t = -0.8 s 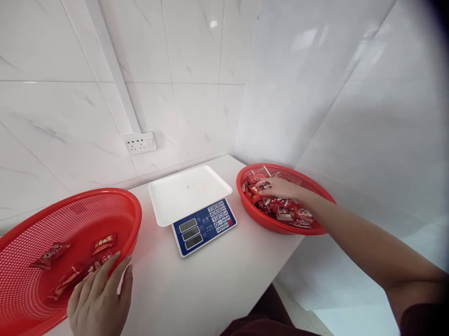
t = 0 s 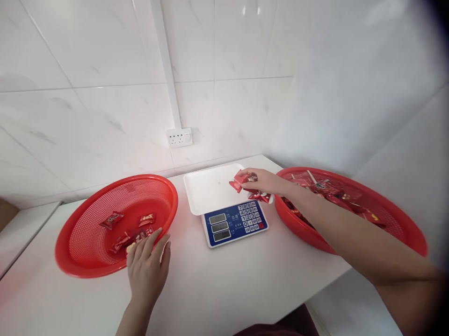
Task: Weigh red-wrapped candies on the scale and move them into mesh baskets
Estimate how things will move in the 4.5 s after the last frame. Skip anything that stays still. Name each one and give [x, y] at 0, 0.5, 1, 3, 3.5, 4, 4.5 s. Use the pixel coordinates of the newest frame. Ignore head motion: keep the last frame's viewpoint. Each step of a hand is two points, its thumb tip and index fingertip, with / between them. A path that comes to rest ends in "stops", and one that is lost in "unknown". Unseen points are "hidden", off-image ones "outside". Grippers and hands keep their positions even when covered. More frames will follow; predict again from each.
flat red candy packet: [236, 185] [216, 192] stops
dark red candy packet: [261, 196] [242, 193] stops
red candy packet with white logo: [246, 176] [236, 168] [240, 164] [234, 181] stops
small orange-red candy: hidden hidden hidden hidden [298, 188] [234, 178] [222, 185]
right hand: [244, 184]/[239, 176] [230, 168]/[230, 166] [237, 157]/[238, 159] [293, 210]/[289, 211] [301, 184]/[299, 184] [237, 173]/[236, 172] [246, 163]/[246, 162]

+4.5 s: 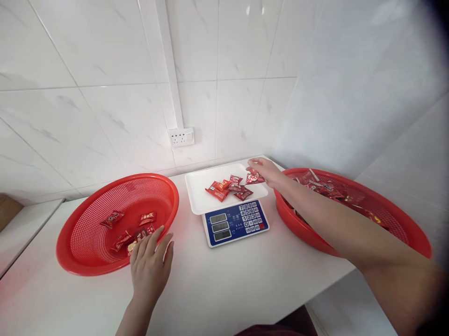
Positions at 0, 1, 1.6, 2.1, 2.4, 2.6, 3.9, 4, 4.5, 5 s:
bunch of small red candies: hidden hidden hidden [302, 186] [291, 176] [254, 183] [272, 268] [272, 269] [277, 257] [281, 265]
left hand: [169, 242]/[170, 234] [170, 241]/[169, 233] [157, 238]/[156, 230] [180, 247]/[184, 240] [181, 247]/[185, 241] [182, 248]/[186, 241] [231, 221]/[230, 208] [235, 213]/[233, 201] [271, 248]/[275, 249] [276, 272]/[279, 270]
right hand: [248, 163]/[248, 162] [300, 202]/[302, 205] unknown

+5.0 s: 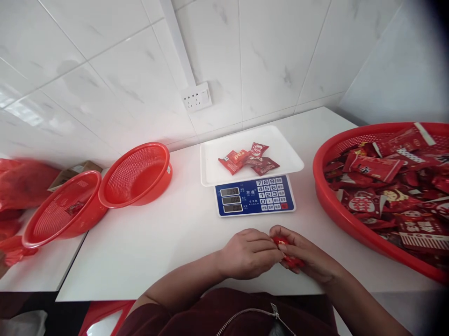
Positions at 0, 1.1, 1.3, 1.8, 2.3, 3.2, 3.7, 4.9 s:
flat red candy packet: [232, 163] [232, 163] [232, 163] [228, 162] [201, 173] [162, 190] stops
dark red candy packet: [265, 165] [265, 165] [265, 165] [265, 165] [265, 165] [252, 148] hidden hidden
red candy packet with white logo: [258, 150] [258, 150] [258, 150] [258, 150] [258, 150] [248, 145] hidden [167, 176]
small orange-red candy: [240, 156] [240, 156] [240, 156] [229, 161] [195, 172] [147, 188] stops
bunch of small red candies: [286, 252] [284, 242] [284, 242] [282, 242] [280, 243] [279, 243] [272, 222] [248, 160]
left hand: [276, 258]/[282, 255] [190, 176]/[184, 169] [227, 171]/[221, 155] [226, 167]/[231, 158] [191, 165]/[188, 152] [252, 153]/[251, 145] [175, 164]/[170, 156] [191, 174]/[199, 173]
right hand: [277, 243]/[272, 240] [273, 233]/[269, 229] [272, 233]/[267, 228] [272, 236]/[266, 229] [270, 238]/[264, 231] [273, 238]/[265, 230] [267, 223]/[261, 210] [344, 183]/[341, 158]

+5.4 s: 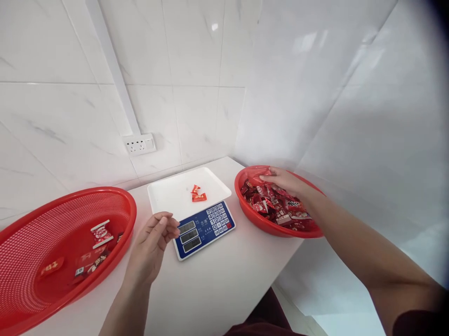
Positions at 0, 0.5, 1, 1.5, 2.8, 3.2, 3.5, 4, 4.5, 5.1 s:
red packet with yellow print: [265, 175] [186, 218] [172, 218] [202, 251] [213, 188] stops
small red candy packet: hidden [195, 231] [193, 196] [185, 203] stops
red KitKat packet: hidden hidden hidden hidden hidden hidden [269, 207] [266, 199] [201, 194] [201, 194]
left hand: [169, 216]/[172, 216] [183, 219]/[193, 216] [167, 217]/[168, 209] [195, 245]/[188, 214] [89, 222]/[92, 208] [102, 219]/[105, 205] [105, 218]/[109, 206] [114, 214]/[116, 204] [113, 216]/[114, 206] [103, 220]/[107, 209]
right hand: [257, 179]/[257, 177] [201, 236]/[184, 223] [200, 202]/[195, 196] [195, 237]/[195, 238] unknown

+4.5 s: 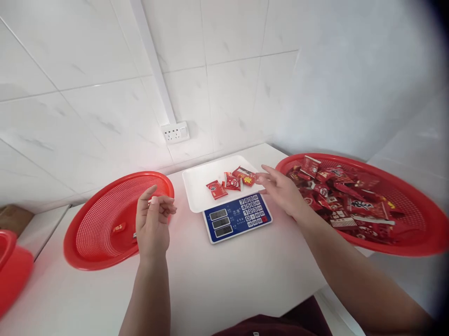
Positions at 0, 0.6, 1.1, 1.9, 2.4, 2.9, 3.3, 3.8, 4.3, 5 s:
red mesh basket: [8, 269] [8, 269] [8, 269] [8, 269] outside outside outside [143, 217] stops
red mesh basket: [118, 220] [118, 220] [118, 220] [118, 220] [118, 220] [118, 220] [98, 219] outside outside outside
small orange-red candy: [119, 227] [119, 227] [119, 227] hidden hidden hidden hidden [0, 302] outside outside
small red candy packet: [216, 189] [216, 189] [216, 189] [216, 189] [216, 189] [216, 189] [216, 189] [216, 189] [216, 189] [196, 175]
left hand: [156, 197]/[157, 188] [149, 199]/[151, 191] [163, 198]/[163, 189] [69, 255]/[48, 249] [59, 251]/[40, 250] [76, 254]/[88, 239] [75, 265]/[65, 265] [97, 231]/[75, 249] [170, 194]/[161, 182] [194, 187]/[197, 178]
right hand: [259, 177]/[258, 168] [262, 238]/[260, 237] [260, 239]/[257, 238] [261, 243]/[258, 242] stops

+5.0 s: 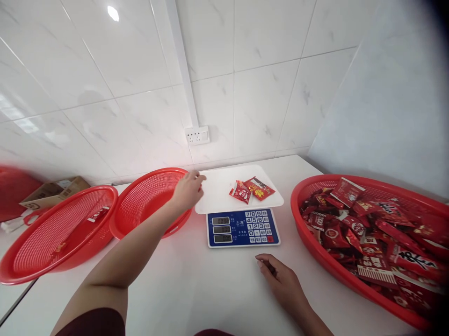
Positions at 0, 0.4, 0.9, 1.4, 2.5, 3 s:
red packet with yellow print: [260, 189] [260, 189] [260, 189] [260, 189] [229, 178] [163, 208]
small red candy packet: [197, 179] [159, 220] [159, 220] hidden hidden hidden
red KitKat packet: [241, 192] [241, 192] [231, 185] [167, 203] stops
left hand: [201, 188]/[206, 180] [248, 202]/[245, 179] [233, 189]/[234, 183] [194, 184]/[192, 176] [222, 169]/[219, 173] [184, 223]/[182, 207]

